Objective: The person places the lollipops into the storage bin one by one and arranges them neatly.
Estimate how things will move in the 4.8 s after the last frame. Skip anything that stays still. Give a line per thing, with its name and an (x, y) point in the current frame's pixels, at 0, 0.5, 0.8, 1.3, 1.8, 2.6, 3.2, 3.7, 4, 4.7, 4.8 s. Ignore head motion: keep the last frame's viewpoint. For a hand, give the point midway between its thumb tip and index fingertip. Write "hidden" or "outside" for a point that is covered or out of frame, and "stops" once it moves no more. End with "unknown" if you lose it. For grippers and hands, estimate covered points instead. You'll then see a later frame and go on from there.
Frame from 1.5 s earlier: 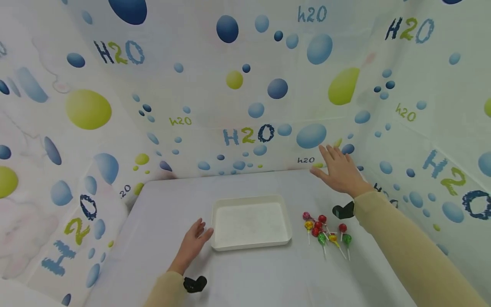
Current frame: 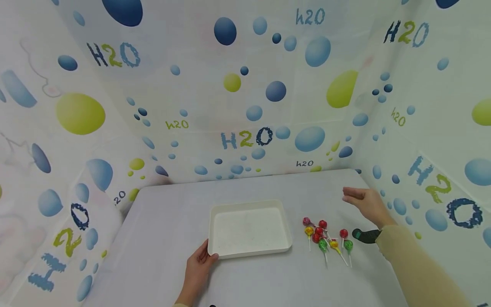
red lollipop: (344, 235) (344, 235) (344, 235) (343, 234) (335, 218) (219, 221) (219, 218) stops
right hand: (336, 193) (340, 208) (338, 227) (336, 232) (328, 215) (213, 217) (212, 218) (211, 217) (212, 216) (255, 205) (271, 204)

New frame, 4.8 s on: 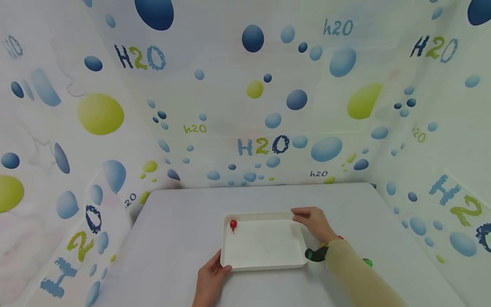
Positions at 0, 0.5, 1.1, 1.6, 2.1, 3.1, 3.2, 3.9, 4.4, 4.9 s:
green lollipop: (367, 263) (367, 263) (367, 263) (360, 235) (291, 212) (243, 225) stops
right hand: (287, 214) (351, 241) (358, 261) (352, 234) (284, 210) (235, 224) (235, 224) (234, 224) (237, 221) (274, 211)

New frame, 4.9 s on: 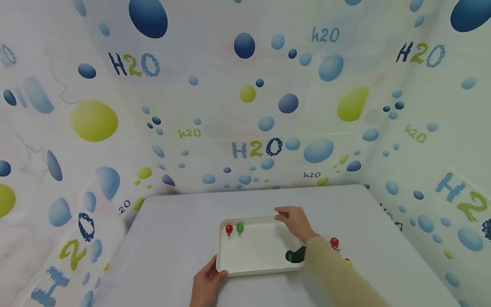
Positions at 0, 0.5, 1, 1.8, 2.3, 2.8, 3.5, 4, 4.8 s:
red lollipop: (335, 242) (335, 242) (333, 240) (335, 229) (297, 213) (252, 228) (246, 232) (245, 231) (245, 247)
right hand: (270, 214) (331, 225) (326, 239) (327, 228) (290, 211) (244, 225) (239, 232) (239, 231) (281, 223)

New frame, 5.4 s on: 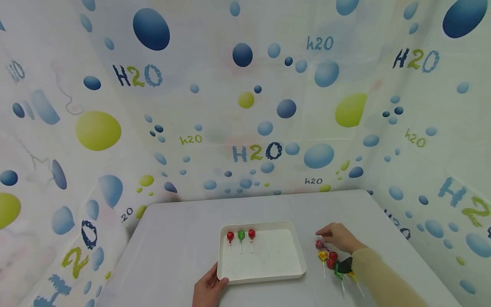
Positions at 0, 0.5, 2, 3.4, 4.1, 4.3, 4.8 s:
pink lollipop: (319, 245) (319, 251) (262, 239) stops
right hand: (312, 238) (313, 252) (255, 239) (253, 237) (291, 232) (313, 238) (346, 266)

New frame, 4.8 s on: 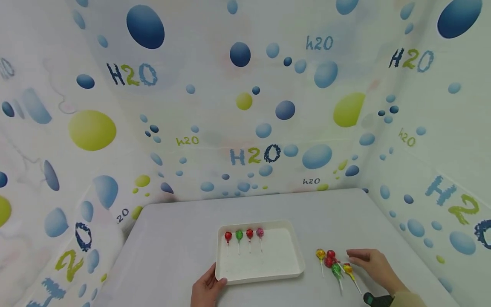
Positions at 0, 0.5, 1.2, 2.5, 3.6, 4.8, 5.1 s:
yellow lollipop: (348, 269) (348, 270) (357, 270) (278, 227) (270, 233) (271, 226) (271, 226)
right hand: (341, 256) (338, 264) (350, 262) (269, 225) (263, 233) (299, 220) (316, 229)

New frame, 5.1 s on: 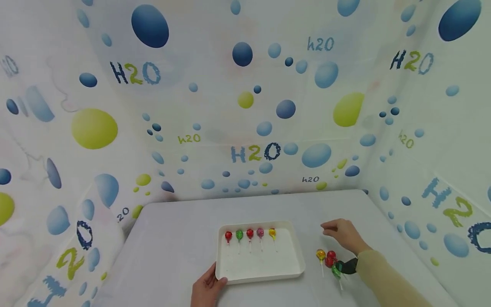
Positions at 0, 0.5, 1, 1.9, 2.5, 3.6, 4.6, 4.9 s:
yellow lollipop: (321, 255) (321, 247) (317, 244) (278, 225) (234, 243) (233, 251) stops
left hand: (217, 269) (220, 265) (219, 260) stops
right hand: (316, 231) (312, 245) (310, 244) (271, 223) (226, 242) (225, 250) (233, 244) (260, 233)

